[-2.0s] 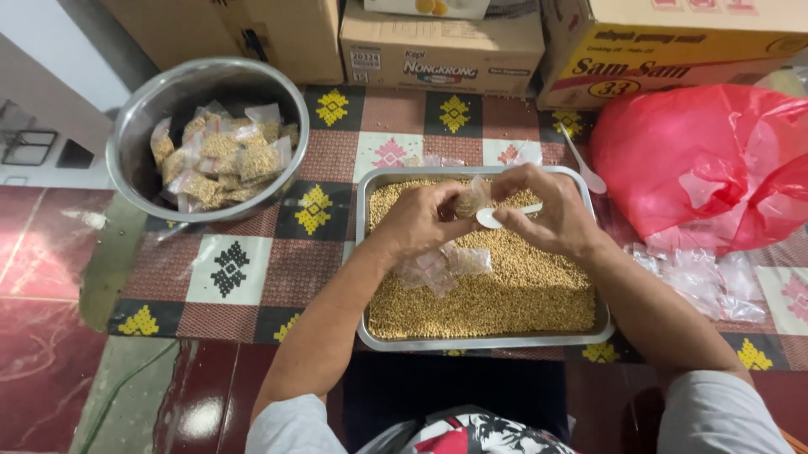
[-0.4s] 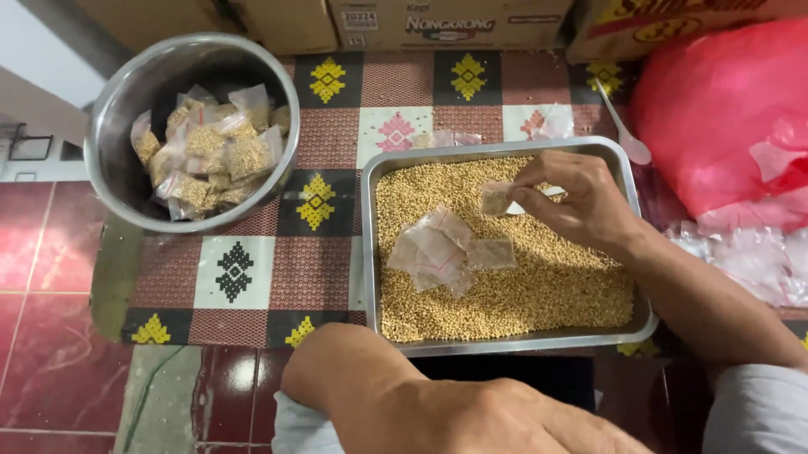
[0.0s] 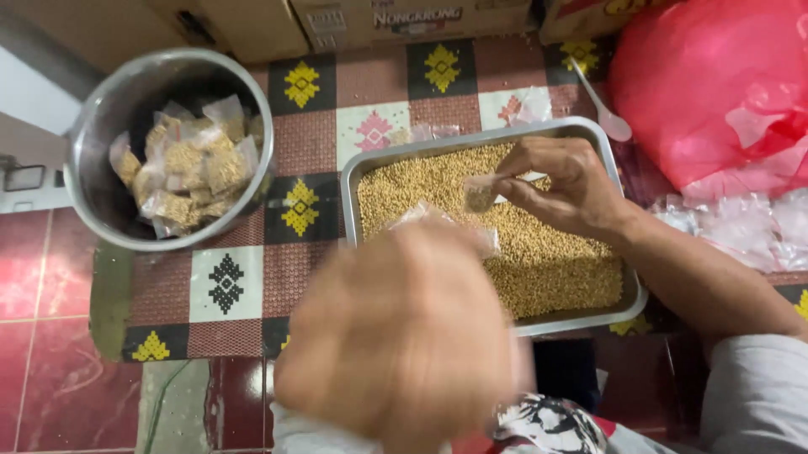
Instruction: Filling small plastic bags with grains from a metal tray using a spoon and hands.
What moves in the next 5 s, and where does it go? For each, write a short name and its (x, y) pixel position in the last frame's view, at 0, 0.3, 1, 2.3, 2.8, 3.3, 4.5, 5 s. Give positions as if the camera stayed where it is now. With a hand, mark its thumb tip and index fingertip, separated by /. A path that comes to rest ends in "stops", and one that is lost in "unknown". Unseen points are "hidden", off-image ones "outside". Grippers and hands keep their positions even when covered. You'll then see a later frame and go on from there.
small clear zip bag: (480, 192) (491, 186) (480, 190) (479, 189) (483, 198) (484, 204) (385, 145) hidden
left hand: (404, 293)/(480, 310) (488, 181)/(485, 180) (471, 184)/(477, 196) (476, 182)/(478, 187) (485, 195)/(485, 198) (481, 199)/(482, 202) (386, 140)/(400, 140) (335, 124)/(339, 126)

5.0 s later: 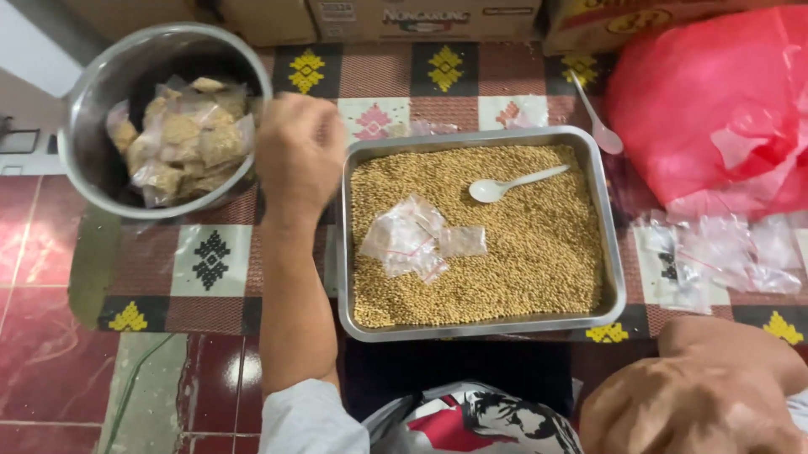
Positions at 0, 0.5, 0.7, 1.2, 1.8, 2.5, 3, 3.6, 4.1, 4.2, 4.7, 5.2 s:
small clear zip bag: hidden (427, 220) (428, 217) (455, 220) (464, 204) (465, 199) (455, 210) (456, 212) (455, 198) stops
left hand: (332, 115)/(336, 118) (395, 221)/(428, 211) (416, 210)/(429, 210) (452, 222)/(455, 225) (472, 240)/(482, 180) (473, 226)/(468, 214) (465, 226)/(455, 210) (467, 229)/(476, 172) (442, 179)/(442, 195) (445, 180)/(443, 199) (474, 217)/(465, 180) (468, 211)/(460, 186)

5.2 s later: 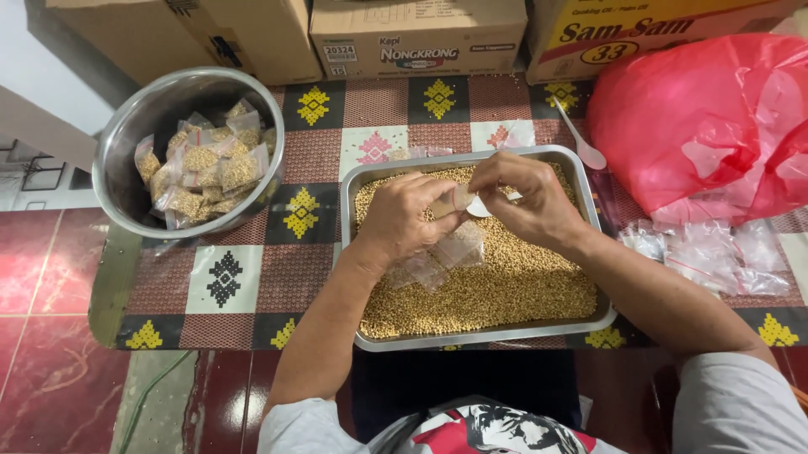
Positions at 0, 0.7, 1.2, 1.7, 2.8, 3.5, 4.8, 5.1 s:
small clear zip bag: (454, 199) (446, 205) (438, 197) (425, 187) (430, 191) (440, 197) (429, 187) (428, 187)
white plastic spoon: (500, 201) (500, 201) (500, 201) (498, 198) (481, 181) (468, 191) (436, 183) (457, 171)
left hand: (464, 216)/(455, 193) (470, 217)/(460, 193) (453, 200)/(448, 188) (438, 193)/(432, 177) (426, 207)/(425, 191) (437, 213)/(434, 198) (433, 206)/(428, 188) (431, 203)/(429, 192)
right hand: (486, 191)/(466, 187) (467, 210)/(458, 206) (489, 192)/(485, 185) (508, 195)/(507, 190) (497, 188)/(495, 179) (490, 189)/(491, 182) (472, 179)/(475, 179) (499, 170)/(504, 167)

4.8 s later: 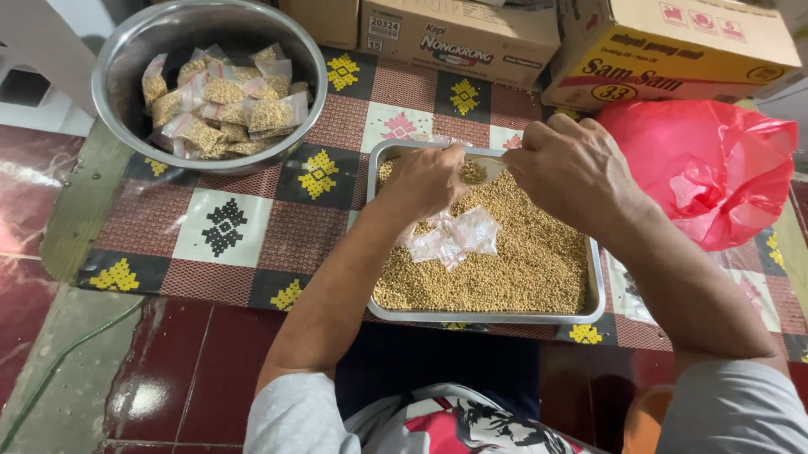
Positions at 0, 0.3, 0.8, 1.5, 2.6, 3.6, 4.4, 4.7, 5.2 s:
small clear zip bag: (462, 173) (462, 173) (461, 194) (473, 174) (472, 179) (486, 171) (494, 163) (496, 171) (486, 167)
white plastic spoon: (500, 163) (514, 157) (496, 189) (504, 166) (506, 195) stops
left hand: (463, 192)/(460, 174) (463, 188)/(461, 178) (453, 181)/(452, 177) (455, 194)/(461, 185) (480, 210)/(498, 170) (492, 200)/(483, 166) (494, 178)/(485, 183) (490, 181)/(489, 188) (475, 155)/(481, 161)
right hand: (520, 169)/(520, 170) (541, 167)/(544, 166) (504, 192)/(502, 187) (519, 165)/(523, 166) (488, 187)/(481, 181) (510, 171)/(508, 173) (514, 156)/(515, 157) (513, 161)/(512, 161) (509, 166)/(506, 155)

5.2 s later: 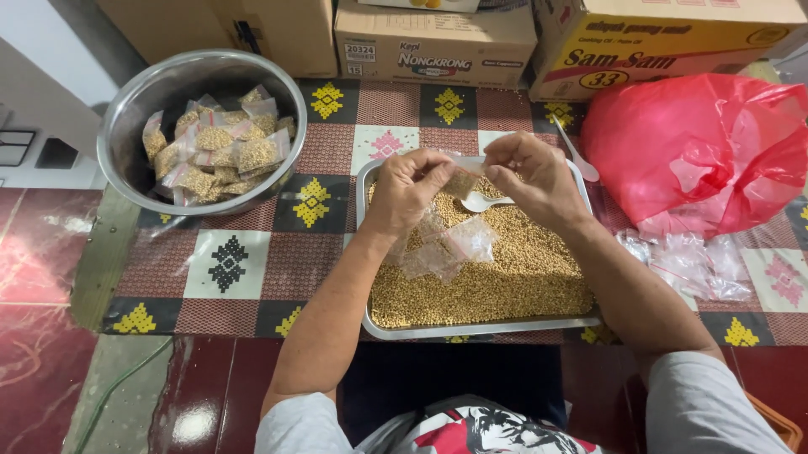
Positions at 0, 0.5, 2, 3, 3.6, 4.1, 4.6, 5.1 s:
small clear zip bag: (462, 178) (467, 180) (471, 188) (469, 198) (443, 170) (240, 142) (232, 164) (232, 164)
small clear zip bag: hidden hidden hidden hidden hidden (472, 233) (471, 230) (467, 217)
left hand: (448, 167)/(456, 173) (458, 179)/(460, 187) (472, 191)/(476, 188) (468, 196)/(471, 198) (444, 169)/(450, 178) (320, 137)/(321, 134) (470, 240)/(466, 213) (451, 231)/(455, 206)
right hand: (485, 174)/(481, 163) (483, 175)/(483, 175) (476, 189)/(470, 188) (473, 194)/(471, 194) (477, 186)/(467, 172) (495, 192)/(486, 188) (483, 222)/(477, 215) (487, 211)/(482, 207)

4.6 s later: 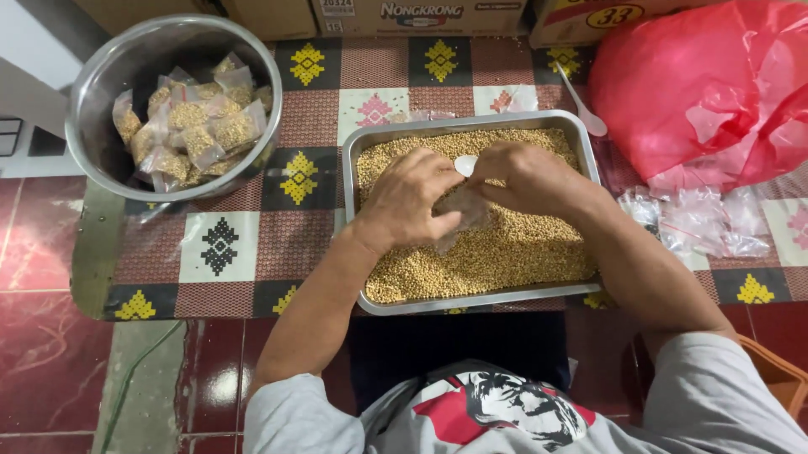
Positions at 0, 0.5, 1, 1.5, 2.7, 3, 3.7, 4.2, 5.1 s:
small clear zip bag: (465, 202) (460, 189) (474, 154) (468, 157) (461, 159) (461, 162) (458, 165) (451, 162) (449, 164)
white plastic spoon: (484, 164) (484, 164) (484, 164) (484, 164) (484, 164) (484, 164) (484, 164) (493, 168) (505, 170)
left hand: (463, 213)/(459, 184) (445, 203)/(448, 176) (475, 153)/(475, 153) (469, 159)/(462, 154) (482, 175)/(461, 144) (480, 185)/(464, 137) (471, 179)/(462, 147) (464, 173)/(453, 148) (464, 175)/(452, 153)
right hand: (477, 193)/(470, 186) (481, 181)/(475, 177) (490, 156)/(485, 154) (488, 165)/(485, 168) (491, 167)/(482, 168) (486, 170)/(477, 169) (486, 166)/(468, 162) (508, 164)/(505, 158) (509, 171)/(502, 167)

